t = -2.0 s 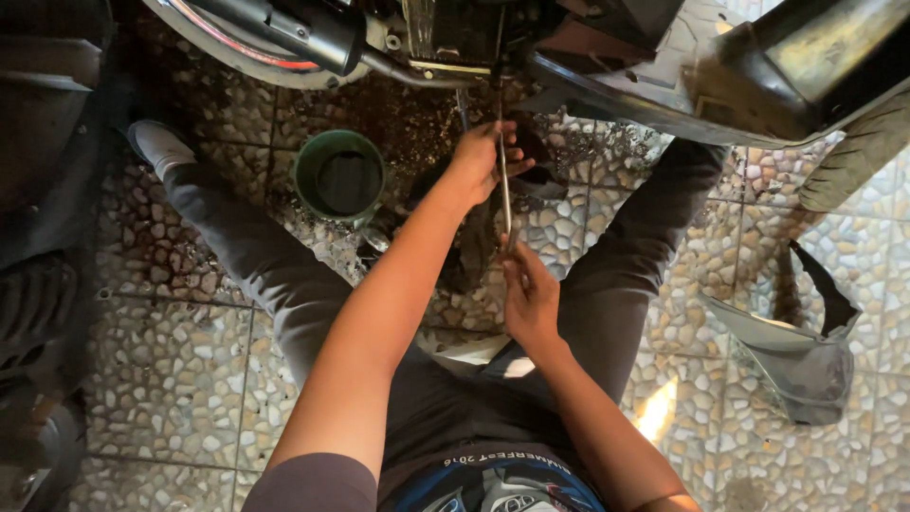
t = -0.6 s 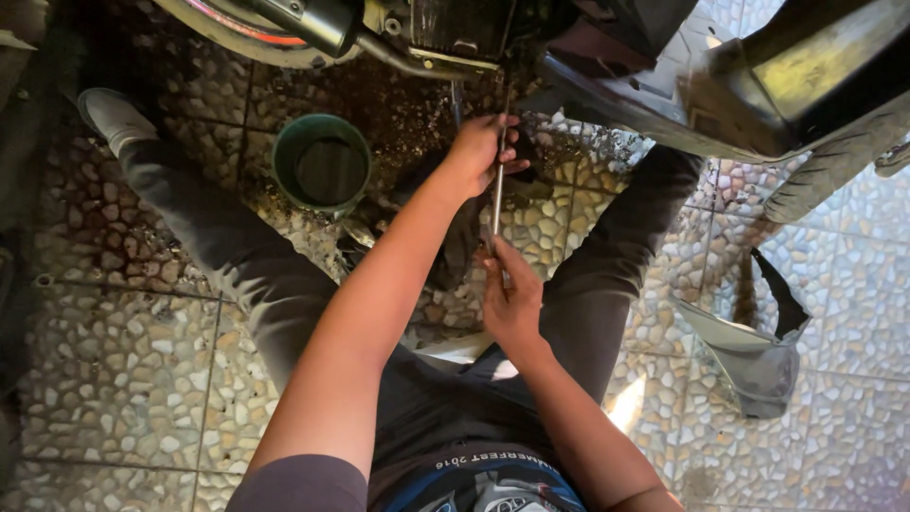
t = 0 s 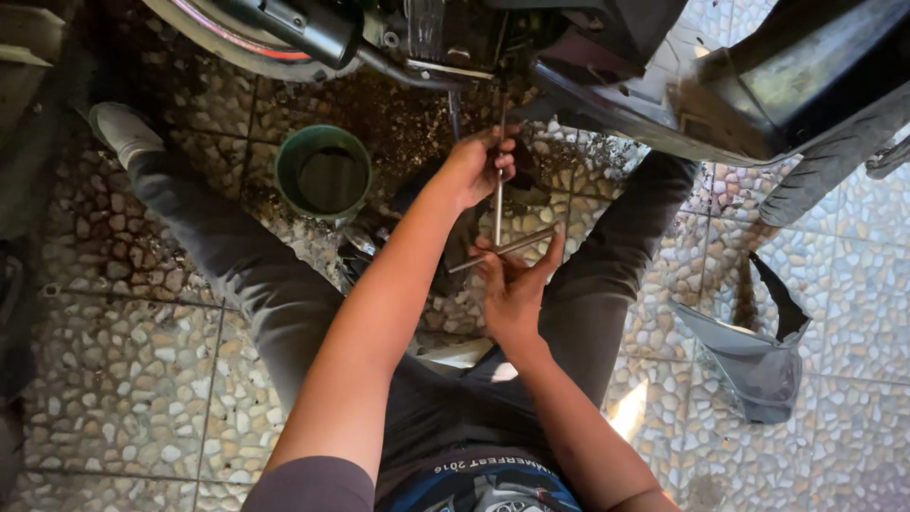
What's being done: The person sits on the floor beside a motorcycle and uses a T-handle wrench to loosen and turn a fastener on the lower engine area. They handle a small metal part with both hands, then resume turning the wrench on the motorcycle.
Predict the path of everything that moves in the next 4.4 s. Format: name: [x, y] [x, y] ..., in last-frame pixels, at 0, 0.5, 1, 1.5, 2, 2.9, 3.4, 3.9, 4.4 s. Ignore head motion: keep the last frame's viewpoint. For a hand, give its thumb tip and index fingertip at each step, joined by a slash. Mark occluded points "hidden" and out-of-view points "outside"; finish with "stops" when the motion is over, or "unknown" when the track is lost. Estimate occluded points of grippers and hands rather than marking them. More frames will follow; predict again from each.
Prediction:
metal T-handle wrench: [500, 178] [495, 177] [494, 175] [500, 176] [513, 170] [520, 161] [525, 183] [512, 179] [531, 209]
left hand: [498, 128]/[514, 131] [496, 121]/[506, 130] [495, 115]/[507, 122] [502, 127]/[504, 127] [512, 112]/[511, 115] [517, 117]/[520, 125] [517, 119]/[517, 126] [511, 113]/[513, 118] [465, 228]/[495, 231]
right hand: [490, 258]/[551, 229] [496, 255]/[515, 224] [535, 269]/[547, 243] [494, 268]/[541, 239] [470, 279]/[478, 231] [497, 239]/[524, 197] [534, 259]/[543, 197] [544, 271]/[569, 260] [584, 258]/[590, 276]

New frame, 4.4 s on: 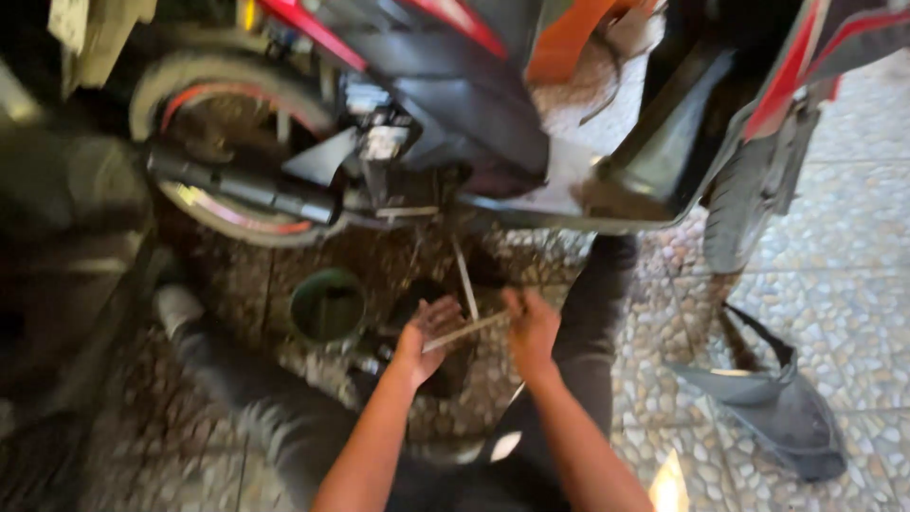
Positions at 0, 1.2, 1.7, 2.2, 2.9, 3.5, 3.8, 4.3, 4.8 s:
metal T-handle wrench: [464, 273] [443, 256] [435, 275] [434, 279] [435, 281] [437, 277] [443, 270] [449, 274] [452, 280]
left hand: [425, 301]/[451, 300] [484, 265]/[481, 265] [446, 305]/[435, 300] [437, 332]/[416, 316] [441, 319]/[415, 295] [442, 326]/[421, 333] [439, 331]/[405, 322] [474, 323]/[425, 309] [458, 333]/[443, 342]
right hand: [506, 294]/[520, 308] [448, 239]/[435, 255] [441, 230]/[434, 238] [441, 229]/[437, 238] [438, 228]/[436, 239] [438, 220]/[438, 228] [446, 213]/[446, 225] [450, 217]/[450, 227] [454, 221]/[451, 229]

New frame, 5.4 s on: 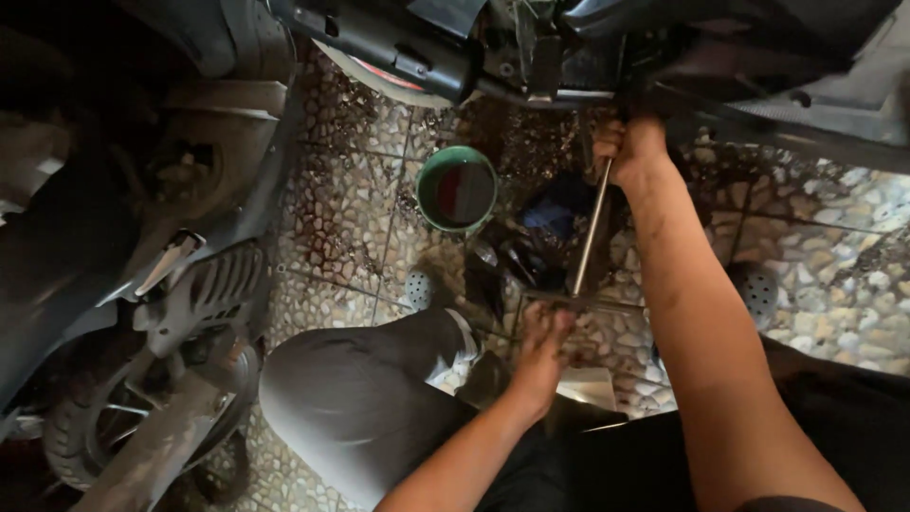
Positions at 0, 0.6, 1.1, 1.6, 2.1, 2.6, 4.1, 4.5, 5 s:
metal T-handle wrench: [600, 199] [597, 199] [591, 188] [584, 175] [583, 178] [588, 172] [595, 178] [556, 180] [569, 176]
left hand: [570, 305]/[535, 281] [578, 314]/[542, 292] [567, 303]/[559, 258] [558, 280]/[572, 240] [565, 273]/[565, 270] [555, 277]/[555, 282] [579, 279]/[597, 303] [541, 256]/[521, 222] [550, 234]/[575, 243]
right hand: [627, 99]/[620, 114] [628, 96]/[620, 111] [631, 85]/[617, 98] [616, 70]/[610, 85] [617, 80]/[612, 98] [611, 74]/[602, 89] [617, 78]/[618, 95] [594, 94]/[585, 115] [586, 94]/[585, 113]

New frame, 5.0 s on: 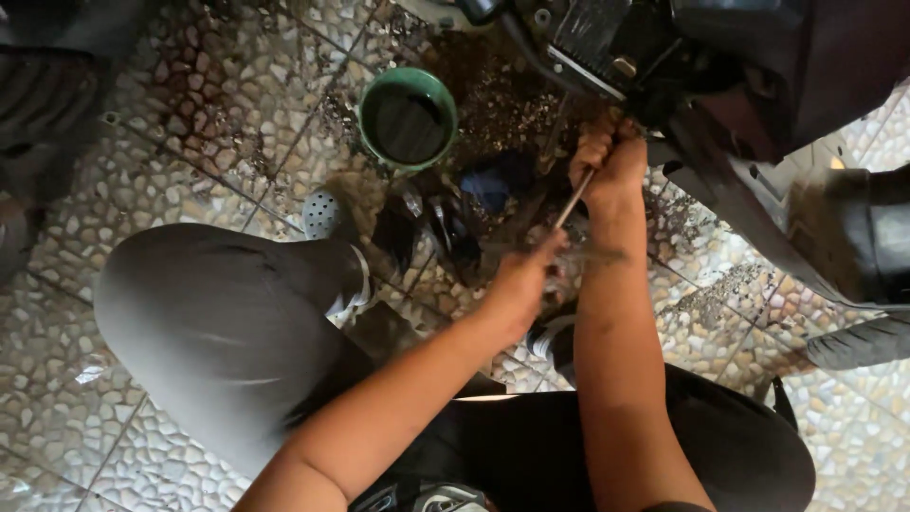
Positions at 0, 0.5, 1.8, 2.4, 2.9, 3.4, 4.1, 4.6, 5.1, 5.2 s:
metal T-handle wrench: [583, 185] [584, 190] [587, 189] [578, 192] [555, 181] [555, 257] [594, 204] [658, 171] [648, 174] [660, 162]
left hand: [558, 237]/[565, 251] [510, 244]/[519, 258] [548, 276]/[557, 211] [518, 265]/[547, 249] [455, 190]/[480, 142] [435, 181]/[465, 135] [469, 188]/[493, 149] [464, 197]/[492, 163] [457, 209]/[494, 163] [460, 211]/[497, 167]
right hand: [622, 113]/[617, 132] [627, 114]/[623, 133] [626, 116]/[624, 133] [619, 129]/[596, 157] [546, 153]/[541, 168] [550, 257]/[546, 252] [600, 284]/[585, 229] [650, 228]/[647, 241] [687, 193]/[675, 204] [712, 188]/[696, 193]

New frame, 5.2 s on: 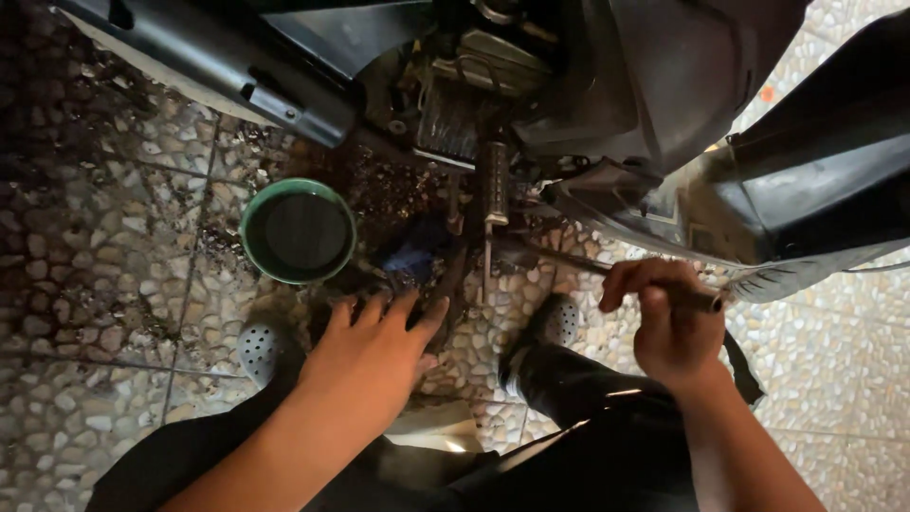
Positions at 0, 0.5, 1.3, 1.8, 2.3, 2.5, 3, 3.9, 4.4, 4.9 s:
metal T-handle wrench: [594, 267] [631, 247] [636, 232] [633, 243] [634, 242] [644, 238] [640, 238] [594, 284] [442, 307] [483, 285]
left hand: [430, 368]/[441, 301] [428, 372]/[436, 303] [429, 371]/[440, 304] [429, 374]/[440, 306] [432, 372]/[442, 307] [429, 370]/[439, 307] [431, 370]/[441, 304] [464, 281]/[472, 278] [433, 284]/[432, 280] [504, 304]/[491, 295]
right hand: [653, 292]/[636, 284] [702, 246]/[677, 247] [718, 223]/[681, 232] [720, 245]/[680, 238] [729, 243]/[685, 246] [727, 234]/[686, 236] [723, 244]/[686, 237] [732, 311]/[678, 303] [471, 323]/[493, 285] [466, 288]/[472, 282]

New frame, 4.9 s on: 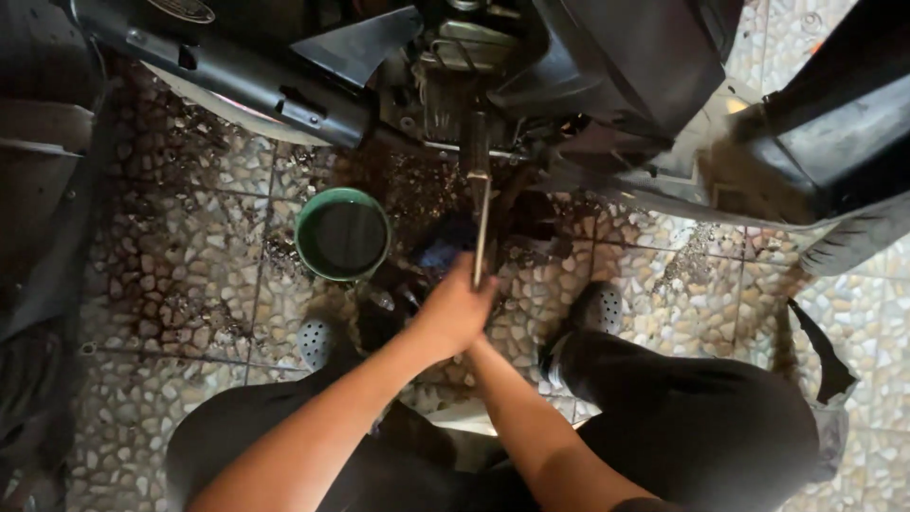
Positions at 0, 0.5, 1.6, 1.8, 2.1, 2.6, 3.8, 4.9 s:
metal T-handle wrench: [479, 263] [511, 238] [508, 241] [507, 240] [511, 241] [509, 238] [490, 326] [507, 253]
left hand: [495, 277]/[484, 271] [472, 181]/[466, 158] [439, 168]/[450, 144] [440, 170]/[453, 144] [446, 171]/[453, 144] [449, 172]/[455, 145] [546, 435]/[530, 428] [537, 360]/[541, 333]
right hand: [466, 269]/[472, 264] [499, 257]/[491, 267] [499, 258]/[488, 274] [498, 257]/[487, 270] [501, 255]/[489, 269] [499, 258]/[491, 269] [511, 260]/[496, 244] [512, 162]/[506, 163]

